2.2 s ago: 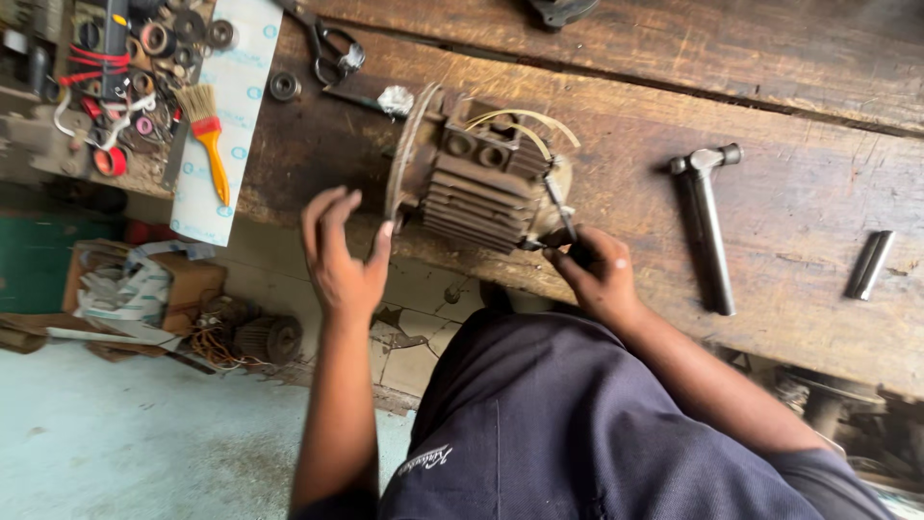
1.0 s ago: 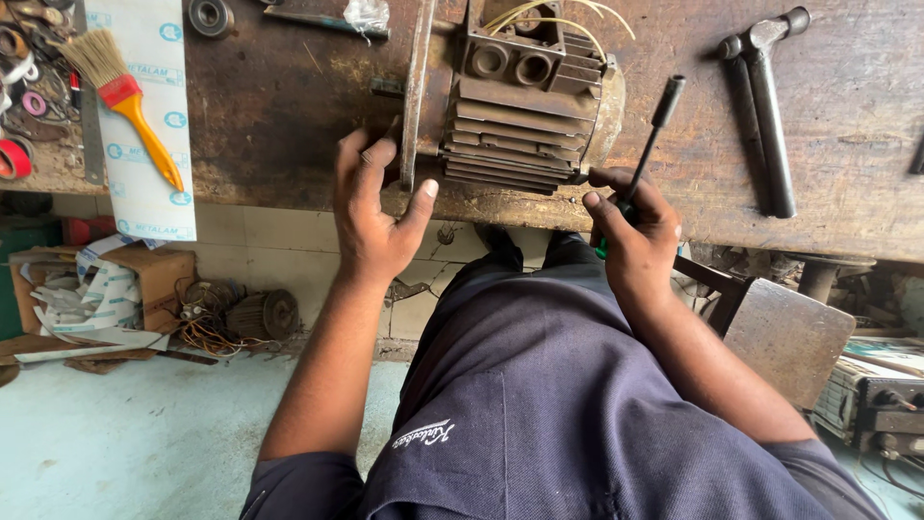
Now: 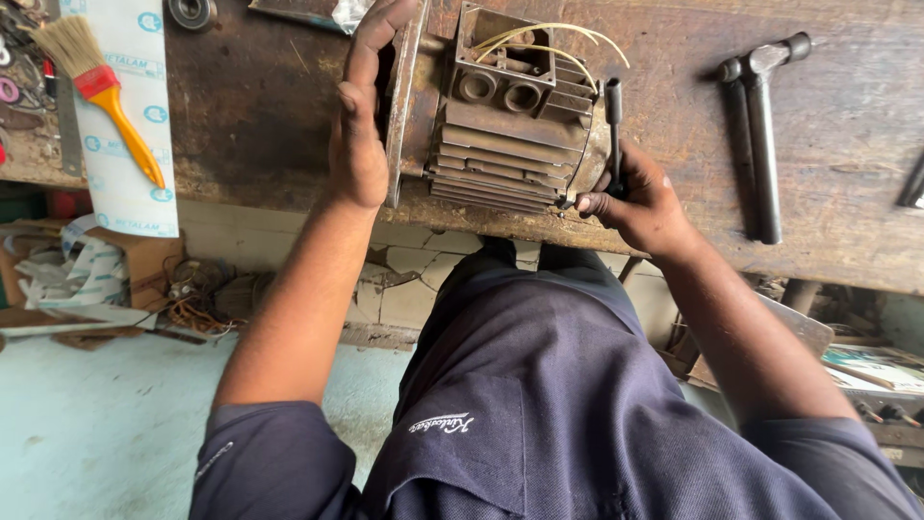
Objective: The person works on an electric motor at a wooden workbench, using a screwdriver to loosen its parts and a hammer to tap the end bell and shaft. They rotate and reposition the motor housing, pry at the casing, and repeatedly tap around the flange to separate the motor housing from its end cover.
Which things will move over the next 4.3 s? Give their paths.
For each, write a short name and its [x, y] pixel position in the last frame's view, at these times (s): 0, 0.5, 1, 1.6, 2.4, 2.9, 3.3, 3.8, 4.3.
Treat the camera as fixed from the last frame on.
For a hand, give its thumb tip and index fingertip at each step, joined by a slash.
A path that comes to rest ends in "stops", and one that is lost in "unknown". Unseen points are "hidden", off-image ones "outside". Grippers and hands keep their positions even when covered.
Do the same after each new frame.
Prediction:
finned electric motor: [498, 123] [516, 134] [499, 105] [482, 90] [454, 104] [466, 96] [466, 97] [456, 96] [454, 94]
green-handled nut driver: [615, 144] [621, 149] [623, 117] [712, 137] [677, 141] [670, 136] [674, 129] [674, 120] [660, 116]
left hand: [343, 100]/[405, 15] [420, 131]/[438, 38] [399, 15]/outside [407, 46]/outside [305, 64]/[309, 47] [333, 32]/outside [336, 40]/outside [325, 35]/[337, 14] [322, 37]/[319, 20]
right hand: [577, 205]/[591, 180] [591, 216]/[584, 170] [588, 167]/[586, 129] [697, 189]/[705, 141] [701, 157]/[681, 131] [699, 166]/[691, 121] [714, 136]/[701, 117] [704, 142]/[723, 104] [688, 130]/[700, 96]

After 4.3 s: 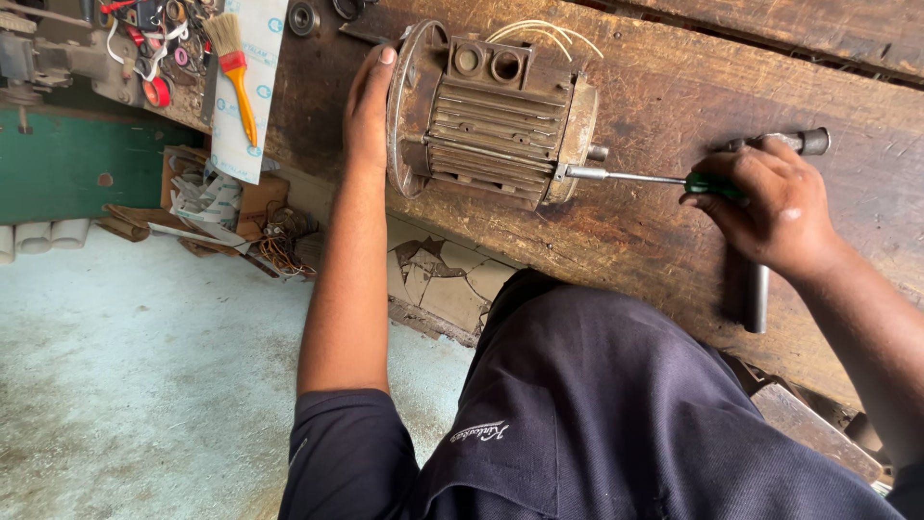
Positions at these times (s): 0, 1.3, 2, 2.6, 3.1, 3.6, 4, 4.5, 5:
finned electric motor: [491, 120] [492, 118] [520, 130] [527, 113] [530, 99] [509, 111] [569, 98] [593, 99] [592, 105]
green-handled nut driver: [657, 179] [693, 140] [661, 199] stops
steel ball-peen hammer: [762, 209] [762, 209] [762, 209] [762, 209] [762, 209] [762, 209] [762, 209] [781, 219] outside
left hand: [382, 57]/[392, 42] [376, 128]/[359, 99] [417, 130]/[440, 70] [519, 35]/[520, 15] [528, 6]/outside [559, 214]/[457, 116] [594, 218]/[590, 108] [615, 229]/[638, 144] [621, 231]/[635, 145]
right hand: [693, 199]/[709, 169] [696, 201]/[708, 165] [630, 156]/[661, 90] [557, 261]/[596, 195] [578, 255]/[587, 181] [593, 254]/[581, 185] [638, 238]/[658, 181] [759, 218]/[805, 185] outside

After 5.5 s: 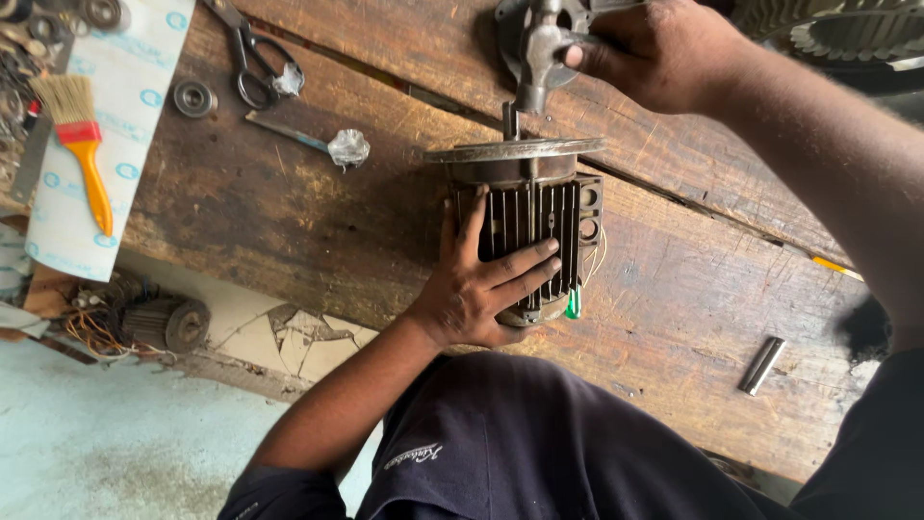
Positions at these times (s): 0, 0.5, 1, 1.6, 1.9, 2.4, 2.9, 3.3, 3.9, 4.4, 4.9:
finned electric motor: [523, 231] [520, 230] [518, 229] [518, 225] [516, 210] [524, 216] [521, 210] [519, 205] [521, 204] [529, 199] [503, 195]
steel ball-peen hammer: [570, 46] [565, 77] [565, 51] [560, 73] [581, 49] [566, 61] [601, 17] [610, 2] [666, 25] [659, 330] [554, 315]
left hand: [540, 336]/[555, 267] [539, 331]/[551, 265] [542, 329]/[551, 269] [536, 327]/[550, 262] [545, 307]/[548, 248] [545, 315]/[552, 258] [540, 309]/[550, 252] [546, 306]/[551, 242] [543, 306]/[552, 241] [532, 279]/[541, 198] [474, 129]/[457, 111]
right hand: [567, 73]/[582, 59] [563, 82]/[576, 72] [569, 73]/[564, 58] [572, 76]/[582, 53] [580, 55]/[587, 51] [584, 52]/[570, 27] [590, 61]/[597, 62] [590, 47]/[596, 37] [667, 40]/[658, 70] [643, 323]/[646, 323] [520, 302]/[522, 295]

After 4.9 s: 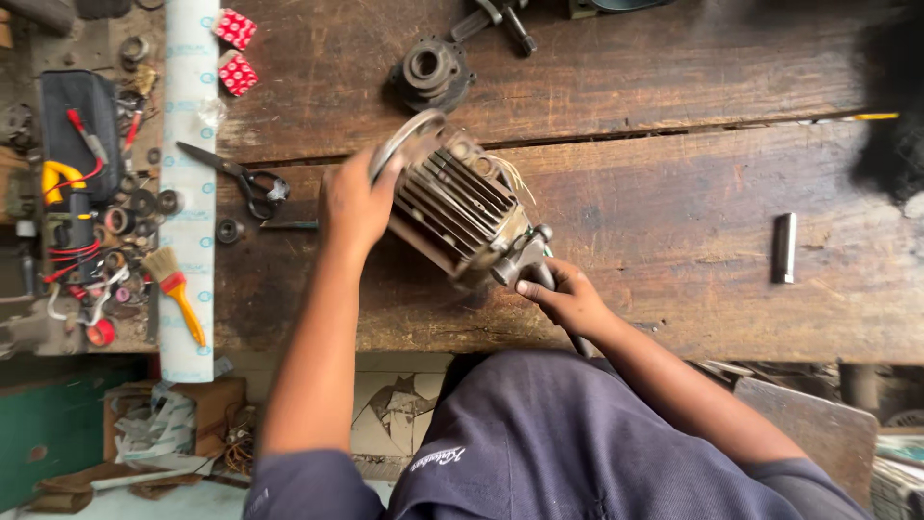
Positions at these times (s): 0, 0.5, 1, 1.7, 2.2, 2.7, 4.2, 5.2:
finned electric motor: [455, 202] [452, 280] [457, 277] [440, 271] stops
steel ball-peen hammer: [541, 282] [538, 239] [546, 241] [570, 222] [548, 226] [546, 232] [627, 212] [623, 233]
left hand: [398, 161]/[387, 156] [389, 332]/[368, 322] [393, 314]/[421, 263] [396, 308]/[414, 284] [396, 306]/[411, 288] [387, 304]/[404, 288] [385, 281]/[398, 256] [393, 308]/[358, 269]
right hand: [520, 287]/[524, 282] [532, 238]/[534, 238] [547, 249]/[553, 242] [607, 234]/[597, 257] [576, 241]/[584, 266] [571, 248]/[572, 269] [640, 235]/[654, 230] [526, 298]/[520, 281]

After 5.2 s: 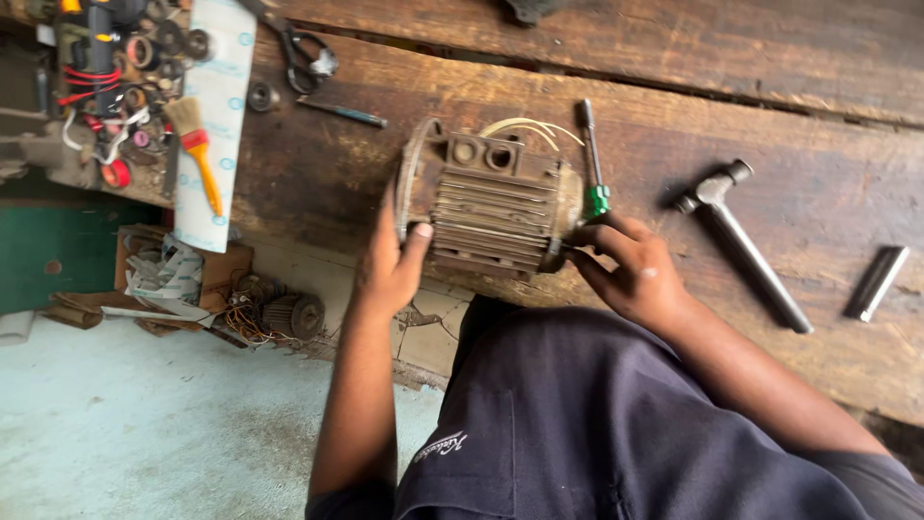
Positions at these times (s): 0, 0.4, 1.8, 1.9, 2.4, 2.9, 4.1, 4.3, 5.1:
finned electric motor: [488, 202] [495, 203] [494, 183] [494, 182] [496, 183] [488, 183] stops
green-handled nut driver: [593, 166] [593, 166] [598, 162] [632, 178] [664, 236] [651, 234] [651, 233] [650, 233] [643, 252]
left hand: [424, 228]/[396, 177] [439, 237]/[404, 175] [489, 211]/[475, 179] [492, 209]/[461, 159] [483, 205]/[422, 138] [402, 189]/[381, 122] [394, 176]/[397, 148] [364, 154]/[385, 136] [385, 120]/[431, 69]
right hand: [571, 257]/[571, 238] [576, 253]/[577, 239] [602, 215]/[615, 184] [642, 212]/[649, 184] [693, 258]/[688, 231] [687, 251]/[673, 233] [678, 251]/[692, 225] [677, 246]/[686, 219] [667, 267]/[656, 257]

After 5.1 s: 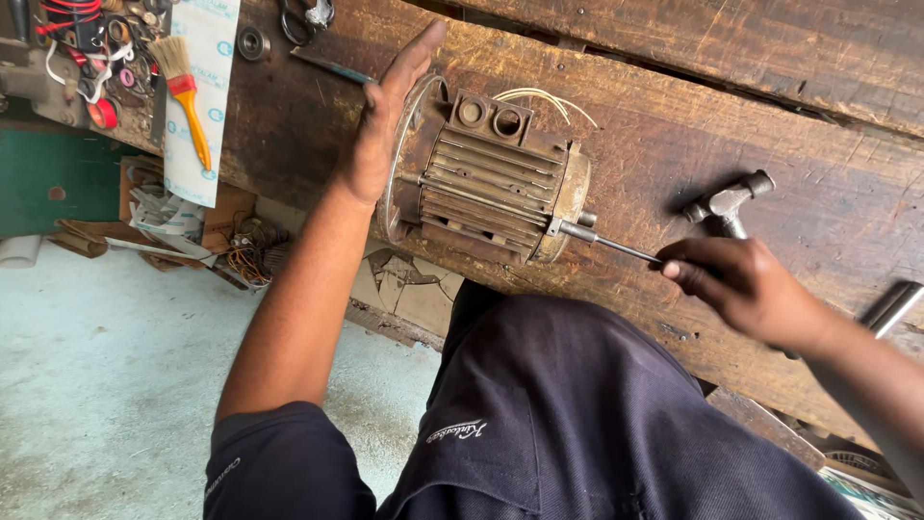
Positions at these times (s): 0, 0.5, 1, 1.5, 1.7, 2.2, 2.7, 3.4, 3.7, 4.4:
green-handled nut driver: [642, 256] [661, 240] [665, 230] [661, 236] [671, 238] [678, 251] [726, 237] [679, 256] stops
left hand: [373, 98]/[432, 36] [412, 90]/[438, 34] [421, 72]/[440, 32] [421, 66]/[435, 39] [428, 64]/[431, 35] [565, 230]/[566, 207] [565, 247]/[572, 238] [454, 169]/[447, 128] [410, 163]/[417, 103] [405, 158]/[435, 93]
right hand: [665, 274]/[656, 261] [690, 258]/[701, 232] [691, 261]/[698, 229] [685, 262]/[678, 240] [701, 258]/[689, 238] [707, 272]/[695, 250] [741, 269]/[755, 241] [577, 224]/[583, 214] [580, 237]/[589, 228] [587, 240]/[599, 230]

